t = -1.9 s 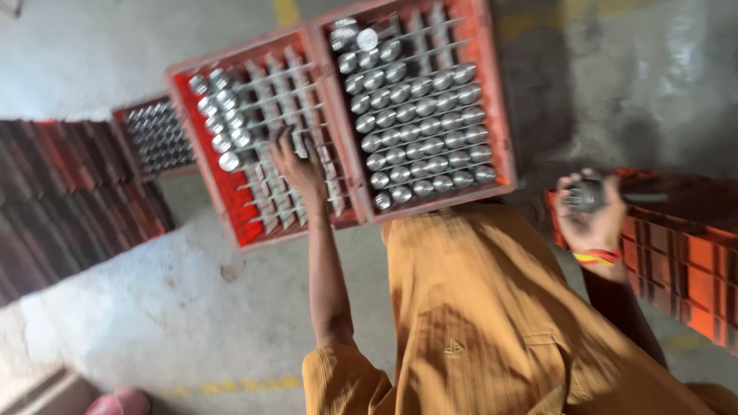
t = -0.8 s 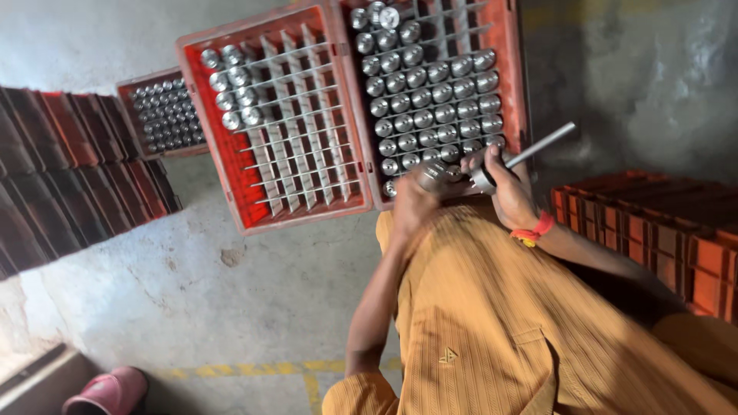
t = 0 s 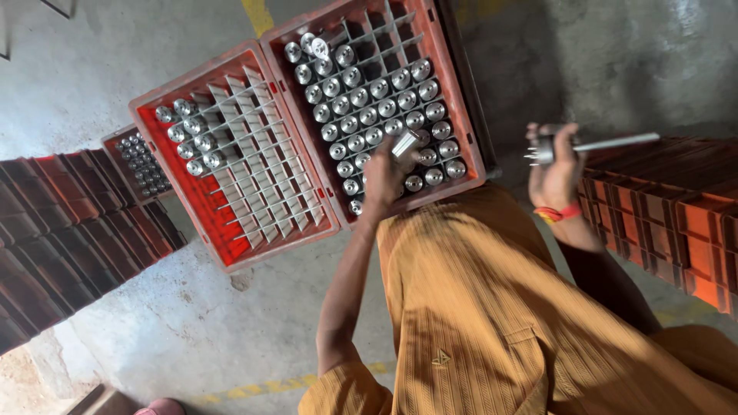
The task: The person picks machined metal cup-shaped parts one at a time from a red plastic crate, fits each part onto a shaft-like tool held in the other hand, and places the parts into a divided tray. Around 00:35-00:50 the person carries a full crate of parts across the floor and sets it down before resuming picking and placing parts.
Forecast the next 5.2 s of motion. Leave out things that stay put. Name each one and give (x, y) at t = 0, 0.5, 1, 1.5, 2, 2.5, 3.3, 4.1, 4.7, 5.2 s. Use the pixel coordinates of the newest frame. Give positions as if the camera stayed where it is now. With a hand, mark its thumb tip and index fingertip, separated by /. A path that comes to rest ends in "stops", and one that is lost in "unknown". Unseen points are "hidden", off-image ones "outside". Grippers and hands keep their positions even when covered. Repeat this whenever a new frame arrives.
pronged metal tool with shaft: (577, 146) (565, 176) (546, 182) (525, 183) (523, 169) (526, 182) (491, 188) (574, 176) (584, 178) (566, 172)
machined steel cylinder: (406, 144) (372, 50) (372, 50) (372, 50) (372, 50) (372, 50) (372, 50) (372, 50) (373, 43) (378, 70)
machined steel cylinder: (213, 159) (213, 159) (219, 155) (144, 179) (444, 197) (469, 212) (455, 221) (407, 51) (414, 48) (414, 48)
left hand: (417, 153)/(400, 129) (321, 75)/(315, 59) (234, 144)/(201, 141) (165, 178)/(138, 172) (458, 204)/(448, 190) (487, 219)/(471, 207) (465, 239)/(453, 228) (407, 58)/(402, 23) (370, 56)/(361, 16) (315, 54)/(275, 60)
right hand: (571, 125)/(550, 134) (556, 155)/(539, 166) (538, 162)/(524, 172) (512, 165)/(500, 179) (509, 150)/(493, 168) (504, 166)/(494, 188) (464, 184)/(461, 205) (571, 148)/(559, 155) (577, 152)/(562, 163) (560, 149)/(547, 161)

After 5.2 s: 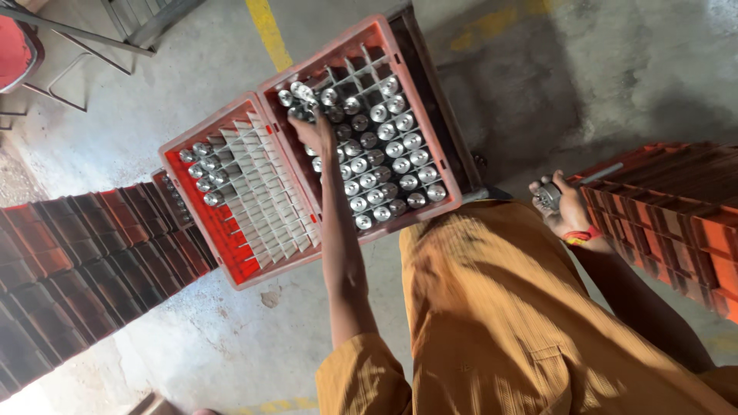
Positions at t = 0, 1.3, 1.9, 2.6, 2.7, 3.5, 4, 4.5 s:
pronged metal tool with shaft: (565, 188) (465, 210) (515, 177) (536, 170) (538, 172) (571, 132) (591, 145) (507, 180)
machined steel cylinder: (212, 198) (217, 195) (338, 226) (495, 212) (496, 217) (442, 197) (338, 117) (361, 86)
machined steel cylinder: (306, 95) (319, 81) stops
left hand: (313, 93)/(280, 100) (243, 184)/(219, 181) (359, 212)/(358, 213) (506, 233)/(501, 216) (506, 238)/(497, 220) (451, 212)/(438, 192) (356, 124)/(325, 108) (314, 149)/(303, 139)
right hand: (558, 165)/(545, 177) (451, 223)/(443, 202) (505, 195)/(499, 177) (523, 200)/(512, 169) (527, 202)/(516, 173) (563, 153)/(559, 132) (572, 153)/(576, 150) (492, 194)/(492, 178)

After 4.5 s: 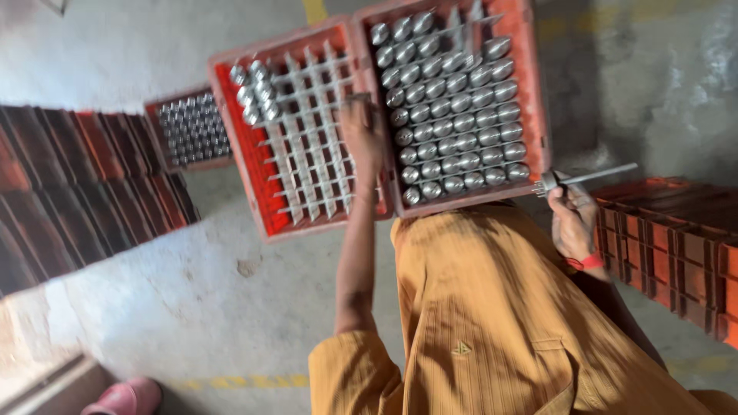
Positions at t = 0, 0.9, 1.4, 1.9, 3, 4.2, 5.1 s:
pronged metal tool with shaft: (571, 180) (530, 183) (511, 178) (596, 128) (599, 167) (561, 186) (513, 159)
machined steel cylinder: (473, 41) (473, 41) (473, 41) (473, 41) (470, 39) (482, 28) (482, 28)
machined steel cylinder: (270, 111) (367, 176) (476, 201) (456, 142) (447, 39) stops
machined steel cylinder: (264, 92) (264, 92) (264, 92) (264, 92) (264, 92) (265, 87) (469, 197)
left hand: (374, 107)/(367, 93) (373, 157)/(380, 164) (493, 209)/(474, 194) (471, 147)/(438, 133) (460, 63)/(447, 34) (278, 85)/(256, 81) (489, 207)/(475, 192)
right hand: (551, 192)/(554, 176) (512, 203)/(513, 181) (497, 207)/(494, 177) (565, 149)/(570, 125) (572, 182)/(579, 160) (539, 202)/(540, 184) (495, 192)/(491, 162)

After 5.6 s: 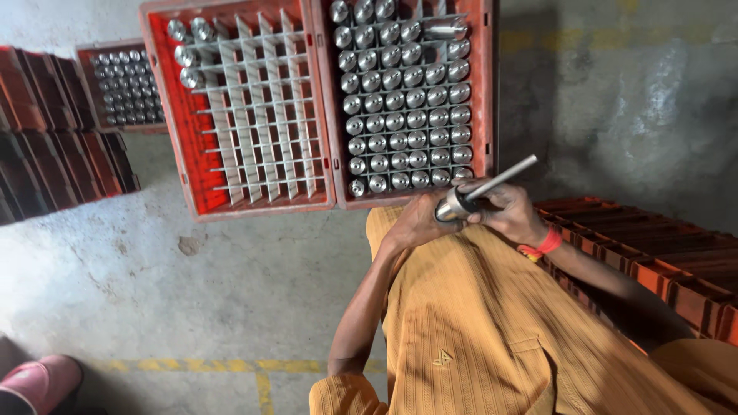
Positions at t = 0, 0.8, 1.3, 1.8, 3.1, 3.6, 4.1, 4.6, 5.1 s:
pronged metal tool with shaft: (484, 188) (569, 194) (549, 200) (542, 198) (474, 175) (484, 183) (516, 194) (511, 199) (587, 189)
machined steel cylinder: (445, 29) (445, 29) (438, 10) (436, 28) stops
machined steel cylinder: (450, 209) (433, 49) stops
machined steel cylinder: (190, 77) (190, 77) (190, 77) (190, 77) (366, 167) (436, 199) (457, 204) (464, 212) (381, 75)
left hand: (459, 230)/(458, 205) (421, 59)/(434, 34) (452, 1)/outside (266, 96)/(255, 58) (388, 179)/(385, 165) (443, 212)/(441, 189) (464, 218)/(463, 202) (469, 229)/(470, 200) (394, 66)/(377, 56)
right hand: (471, 217)/(465, 190) (542, 202)/(549, 185) (523, 212)/(530, 193) (518, 209)/(521, 193) (456, 194)/(457, 173) (462, 209)/(464, 179) (485, 217)/(492, 186) (490, 225)/(489, 197) (553, 197)/(567, 177)

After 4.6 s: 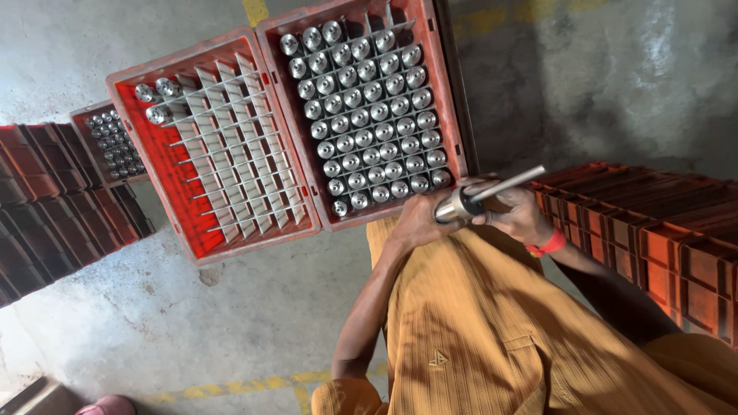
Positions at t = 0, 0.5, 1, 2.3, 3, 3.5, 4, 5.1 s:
pronged metal tool with shaft: (491, 191) (569, 167) (532, 174) (492, 202) (459, 210) (506, 206) (545, 207) (499, 212)
machined steel cylinder: (450, 210) (346, 91) (403, 29) stops
machined steel cylinder: (166, 86) (166, 86) (166, 86) (188, 146) (423, 218) (458, 209) (351, 35) (341, 32)
left hand: (458, 225)/(455, 196) (358, 79)/(339, 72) (395, 43)/(392, 27) (190, 170)/(170, 132) (440, 227)/(430, 205) (467, 225)/(461, 190) (353, 42)/(342, 2) (183, 104)/(152, 91)
right hand: (475, 220)/(470, 192) (537, 180)/(548, 157) (507, 191)/(515, 167) (469, 216)/(475, 198) (442, 240)/(433, 207) (469, 233)/(471, 186) (500, 218)/(514, 185) (468, 223)/(478, 196)

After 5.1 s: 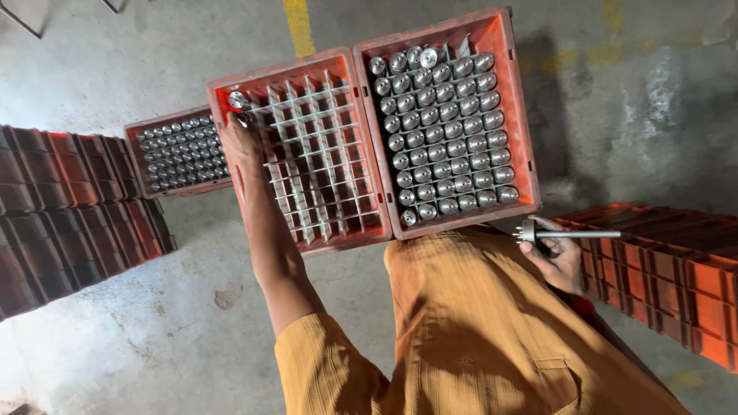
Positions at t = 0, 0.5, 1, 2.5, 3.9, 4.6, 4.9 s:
pronged metal tool with shaft: (556, 234) (537, 224) (513, 210) (560, 228) (583, 223) (580, 252) (520, 210)
machined steel cylinder: (243, 120) (264, 177) (465, 232) (513, 236) (459, 47) stops
machined steel cylinder: (238, 99) (238, 99) (238, 99) (238, 99) (238, 99) (227, 138) (371, 203)
left hand: (252, 120)/(228, 105) (279, 167)/(273, 158) (481, 241)/(462, 229) (520, 243)/(514, 226) (254, 120)/(203, 96) (224, 147)/(212, 144) (390, 193)/(378, 200)
right hand: (524, 244)/(532, 219) (509, 240)/(514, 216) (487, 239)/(486, 203) (528, 259)/(529, 210) (551, 234)/(555, 208) (554, 259)/(559, 244) (496, 236)/(499, 203)

